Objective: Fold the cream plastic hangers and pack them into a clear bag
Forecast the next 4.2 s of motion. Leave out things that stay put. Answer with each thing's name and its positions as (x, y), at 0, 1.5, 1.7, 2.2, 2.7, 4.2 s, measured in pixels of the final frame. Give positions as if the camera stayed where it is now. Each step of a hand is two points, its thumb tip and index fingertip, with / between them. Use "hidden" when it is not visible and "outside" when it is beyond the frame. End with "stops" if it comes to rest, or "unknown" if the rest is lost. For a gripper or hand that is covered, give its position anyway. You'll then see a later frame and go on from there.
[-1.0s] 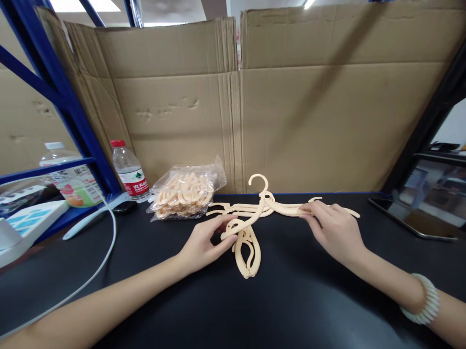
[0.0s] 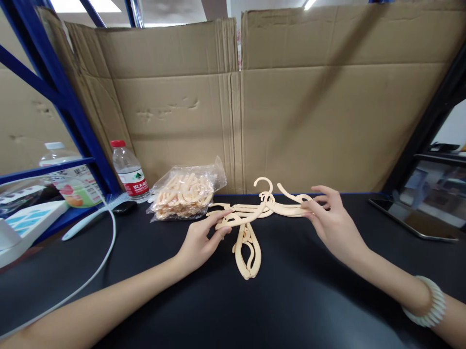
cream folding plastic hanger: (267, 203) (274, 207) (280, 195) (277, 246) (282, 262) (289, 270)
left hand: (228, 226)/(232, 212) (227, 215)/(230, 215) (246, 239)/(242, 224) (240, 229)/(233, 235) (254, 244)/(244, 252) (265, 318)/(285, 282)
right hand: (308, 209)/(303, 209) (319, 197)/(322, 195) (329, 191)/(333, 191) (316, 202)/(309, 197) (281, 248)/(266, 240) (280, 246)/(276, 239)

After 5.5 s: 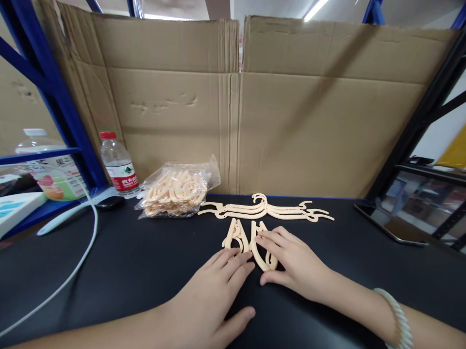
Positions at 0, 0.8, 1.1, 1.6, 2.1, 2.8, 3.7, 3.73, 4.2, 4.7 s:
cream folding plastic hanger: (265, 205) (265, 205) (271, 205) (276, 196) (258, 198) (262, 204) (263, 261) (262, 266) (266, 270) (244, 269)
left hand: (249, 314)/(262, 271) (218, 226)/(224, 216) (220, 232)/(227, 220) (216, 228)/(222, 217) (227, 235)/(220, 205) (227, 231)/(227, 223) (239, 239)/(231, 228) (242, 243)/(234, 233) (251, 259)/(248, 259) (240, 236)/(239, 243)
right hand: (258, 285)/(253, 242) (310, 207)/(305, 206) (297, 219)/(292, 218) (308, 205)/(303, 209) (299, 210)/(295, 212) (303, 211)/(291, 209) (286, 225)/(276, 216) (281, 232)/(271, 221) (264, 265)/(264, 275) (269, 260)/(253, 258)

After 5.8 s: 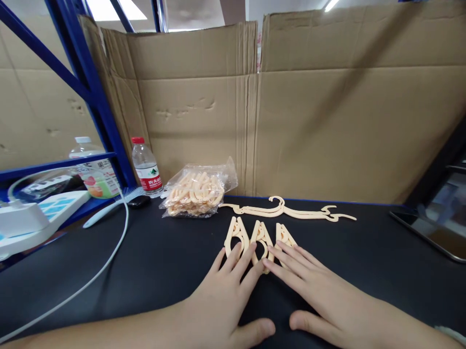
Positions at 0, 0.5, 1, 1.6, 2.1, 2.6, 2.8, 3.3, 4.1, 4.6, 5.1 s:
cream folding plastic hanger: (261, 243) (266, 240) (267, 240) (271, 243) stops
cream folding plastic hanger: (286, 242) (291, 238) (292, 235) (297, 242) stops
cream folding plastic hanger: (237, 239) (243, 234) (245, 231) (249, 231) stops
cream folding plastic hanger: (282, 207) (282, 207) (282, 207) (282, 207) (282, 207) (283, 206) (285, 207) (315, 175) (278, 206) (270, 209) (271, 209)
left hand: (274, 332)/(269, 261) (270, 303)/(270, 248) (262, 286)/(266, 247) (265, 297)/(273, 251) (261, 292)/(269, 247) (260, 284)/(269, 245) (259, 278)/(267, 244) (247, 241)/(246, 217) (247, 239)/(243, 214) (246, 232)/(248, 228) (245, 230)/(244, 227)
right hand: (290, 324)/(266, 263) (289, 301)/(271, 249) (291, 299)/(271, 250) (296, 297)/(276, 249) (312, 223)/(303, 217) (316, 221)/(311, 219) (316, 218)/(315, 221) (342, 199)/(340, 200) (319, 223)/(314, 221) (321, 219)/(309, 213) (326, 219)/(311, 217)

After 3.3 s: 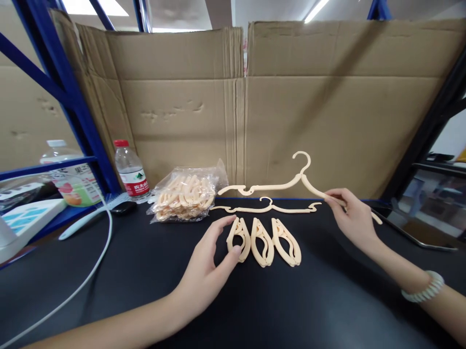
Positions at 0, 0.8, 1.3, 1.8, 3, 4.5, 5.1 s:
cream folding plastic hanger: (301, 175) (267, 207) (260, 210) (261, 210) (272, 267) (239, 254) (214, 245)
left hand: (238, 243)/(237, 218) (238, 240)/(234, 216) (237, 233)/(239, 230) (236, 231)/(235, 229) (244, 237)/(240, 236) (238, 227)/(236, 233) (221, 219)/(218, 223)
right hand: (326, 197)/(325, 198) (306, 221)/(301, 219) (308, 217)/(296, 212) (313, 217)/(299, 215) (299, 227)/(298, 224) (291, 279)/(270, 241) (290, 250)/(273, 234)

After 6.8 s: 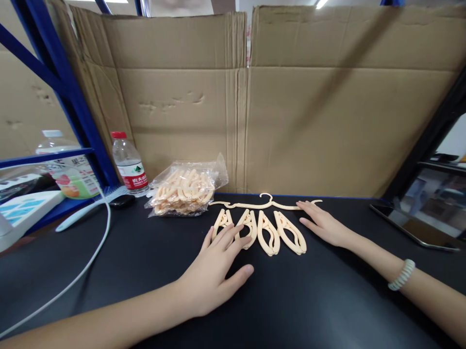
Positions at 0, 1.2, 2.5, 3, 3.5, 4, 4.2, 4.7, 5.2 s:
cream folding plastic hanger: (271, 204) (293, 180) (261, 209) (261, 211) (258, 206) (268, 243) (269, 253) (265, 248) (264, 256)
left hand: (248, 268)/(254, 239) (227, 230)/(225, 217) (236, 234)/(238, 228) (235, 234)/(237, 228) (233, 228)/(229, 219) (239, 230)/(231, 221) (249, 239)/(238, 244) (255, 246)/(248, 246) (256, 247)/(250, 246)
right hand: (301, 219)/(295, 205) (332, 196)/(326, 197) (309, 214)/(299, 215) (309, 214)/(300, 215) (301, 216)/(300, 209) (310, 208)/(308, 205) (293, 230)/(284, 213) (285, 257)/(265, 241) (282, 274)/(263, 253)

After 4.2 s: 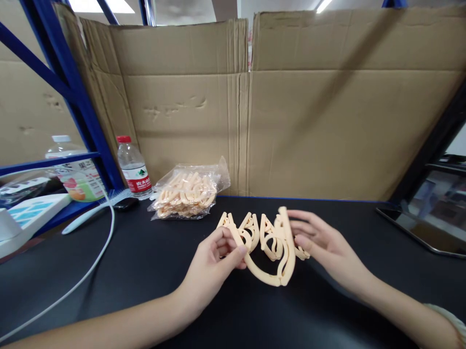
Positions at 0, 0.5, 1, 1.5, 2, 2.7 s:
cream folding plastic hanger: (271, 259) (267, 254) (265, 263) (271, 270) (314, 228) (315, 234)
left hand: (251, 244)/(240, 249) (257, 251)/(250, 251) (258, 253)/(252, 251) (260, 255)/(257, 252) (245, 248)/(249, 239) (248, 272)/(252, 237)
right hand: (296, 235)/(287, 217) (288, 263)/(267, 246) (285, 281)/(266, 258) (285, 296)/(263, 255) (310, 217)/(304, 219) (308, 235)/(305, 227)

